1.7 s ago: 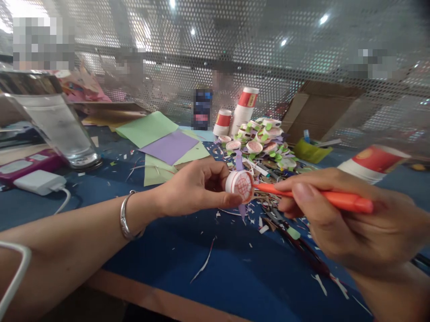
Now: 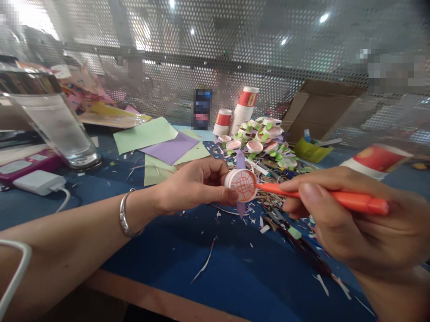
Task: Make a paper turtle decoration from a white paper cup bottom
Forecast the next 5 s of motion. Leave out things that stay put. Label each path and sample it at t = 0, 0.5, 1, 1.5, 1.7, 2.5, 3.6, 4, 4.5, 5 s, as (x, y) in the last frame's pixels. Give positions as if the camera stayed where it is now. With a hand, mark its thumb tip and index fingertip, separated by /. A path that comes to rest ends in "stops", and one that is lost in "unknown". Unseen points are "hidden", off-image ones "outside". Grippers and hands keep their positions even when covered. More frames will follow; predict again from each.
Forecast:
paper cup turtle with purple head and tail: (242, 185) (241, 184) (241, 182) (244, 183) (243, 182) (243, 181) (229, 181) (237, 224) (234, 223) (228, 233)
orange marker: (319, 197) (320, 199) (317, 204) (323, 205) (323, 204) (326, 199) (286, 182) (280, 178) (265, 184) (249, 195)
left hand: (245, 200)/(230, 188) (243, 197)/(232, 186) (245, 195)/(235, 184) (246, 199)/(235, 186) (245, 196)/(235, 185) (244, 195)/(232, 184) (229, 173)/(230, 178) (234, 197)/(236, 195) (252, 239)/(248, 203) (257, 275)/(239, 220)
right hand: (296, 185)/(276, 189) (297, 189)/(280, 191) (295, 192)/(283, 201) (298, 190)/(283, 201) (298, 190)/(282, 201) (304, 185)/(284, 190) (275, 182)/(266, 180) (272, 178)/(268, 183) (258, 187)/(246, 178) (248, 202)/(234, 188)

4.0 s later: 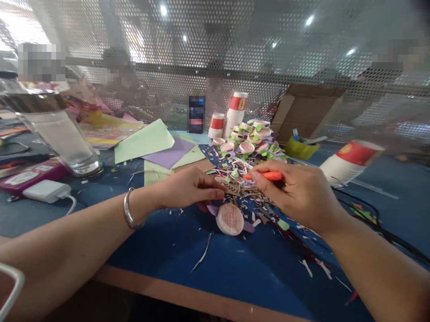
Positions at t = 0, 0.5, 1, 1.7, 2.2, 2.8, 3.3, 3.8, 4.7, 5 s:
paper cup turtle with purple head and tail: (230, 219) (227, 219) (221, 227) (219, 240) (224, 231) stops
orange marker: (265, 176) (254, 183) (241, 193) (238, 198) (241, 201) (240, 206) stops
left hand: (225, 195)/(229, 194) (241, 230)/(239, 200) (244, 259)/(231, 215) (228, 271)/(219, 225) (244, 257)/(213, 228) (218, 172)/(208, 187) (227, 155)/(212, 171) (211, 154)/(208, 163) (215, 165)/(210, 172) (233, 192)/(233, 184)
right hand: (257, 176)/(254, 181) (245, 185)/(235, 178) (239, 199)/(227, 187) (236, 210)/(228, 200) (236, 213)/(232, 204) (255, 180)/(261, 194) (258, 184)/(268, 195) (279, 226)/(284, 231) (288, 222)/(284, 224) (261, 210)/(263, 212)

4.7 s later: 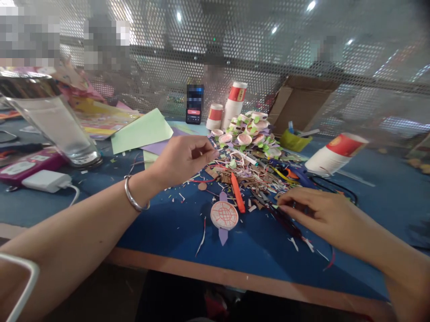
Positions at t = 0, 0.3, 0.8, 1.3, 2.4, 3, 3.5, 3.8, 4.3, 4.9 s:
small green paper leg piece: hidden hidden hidden hidden hidden (230, 164) (222, 162) (222, 163) (217, 179) (212, 197)
small green paper leg piece: hidden hidden (235, 178) (224, 171) (196, 187) stops
left hand: (217, 155)/(212, 162) (234, 179)/(234, 172) (231, 181)/(231, 180) (223, 173)/(222, 169) (199, 157)/(202, 157) (207, 160)/(206, 162) (221, 167)/(222, 160) (223, 170)/(221, 170) (206, 178)/(209, 184) (201, 171)/(204, 175)
right hand: (282, 206)/(277, 208) (259, 195)/(260, 197) (237, 184)/(239, 187) (252, 191)/(256, 198) (255, 183)/(264, 189) (233, 166)/(235, 167) (226, 165)/(229, 167) (225, 166)/(226, 169) (229, 166)/(232, 169) (226, 165)/(230, 169)

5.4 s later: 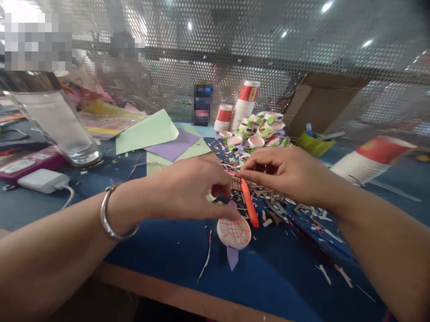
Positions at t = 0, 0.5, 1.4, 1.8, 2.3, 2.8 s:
paper cup turtle with purple head and tail: (234, 231) (239, 210) (238, 170) (224, 143) (227, 150) (230, 151)
blue hot glue gun: hidden hidden hidden (330, 187) (330, 187) (359, 161)
left hand: (235, 213)/(223, 201) (243, 224)/(226, 201) (245, 164)/(228, 169) (230, 131)/(224, 142) (233, 138)/(225, 146) (233, 146)/(228, 147)
right hand: (239, 176)/(243, 182) (241, 178)/(249, 184) (258, 169)/(262, 176) (356, 181)/(359, 191) (326, 185)/(331, 200) (359, 163)/(360, 183)

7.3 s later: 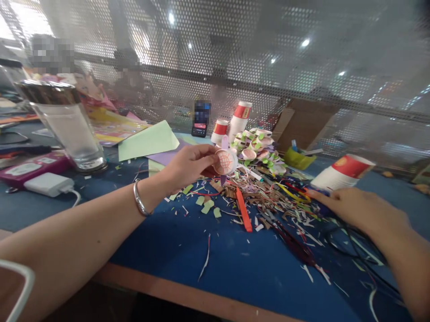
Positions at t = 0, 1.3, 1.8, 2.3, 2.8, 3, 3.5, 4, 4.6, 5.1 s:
paper cup turtle with purple head and tail: (224, 162) (229, 169) (238, 181) (240, 182) (239, 181) (241, 181) (242, 182) (241, 178) (226, 168) (222, 159)
small green paper leg piece: (217, 213) (235, 203) (252, 178) (252, 176) (251, 176) (252, 173) (253, 171) (247, 163) (226, 154) (226, 155)
left hand: (220, 157)/(225, 160) (229, 171)/(225, 166) (235, 181)/(231, 175) (237, 182)/(234, 174) (237, 181)/(232, 174) (239, 181)/(233, 175) (240, 185)/(233, 180) (246, 180)/(235, 177) (228, 175)/(219, 166) (223, 167)/(215, 159)

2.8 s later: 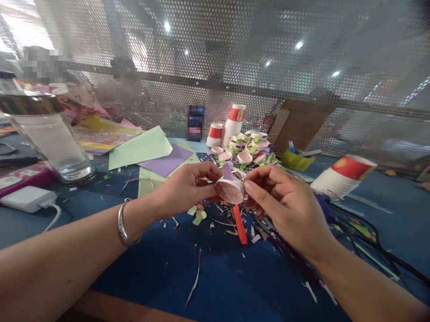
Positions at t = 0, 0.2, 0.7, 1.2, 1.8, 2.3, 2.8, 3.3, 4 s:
paper cup turtle with purple head and tail: (230, 191) (231, 190) (232, 192) (230, 187) (215, 176) (211, 166) (213, 169) (219, 178) (220, 180)
blue hot glue gun: (324, 206) (324, 206) (324, 206) (324, 206) (324, 206) (321, 208) (327, 190) (339, 155) (308, 178)
small green paper leg piece: (242, 184) (243, 181) (245, 178) (238, 170) (216, 161) (216, 162) (216, 162) (215, 163) (217, 166)
left hand: (227, 191)/(222, 182) (229, 190)/(224, 183) (230, 195)/(223, 189) (236, 190)/(225, 186) (218, 184)/(209, 174) (212, 175)/(204, 166) (216, 180)/(202, 170) (223, 185)/(209, 177) (225, 187)/(210, 180)
right hand: (245, 184)/(245, 185) (245, 183)/(245, 186) (249, 178)/(244, 180) (242, 185)/(240, 179) (286, 176)/(288, 180) (313, 196)/(332, 208) (317, 189)/(328, 199) (320, 164)/(338, 180) (284, 194)/(304, 222)

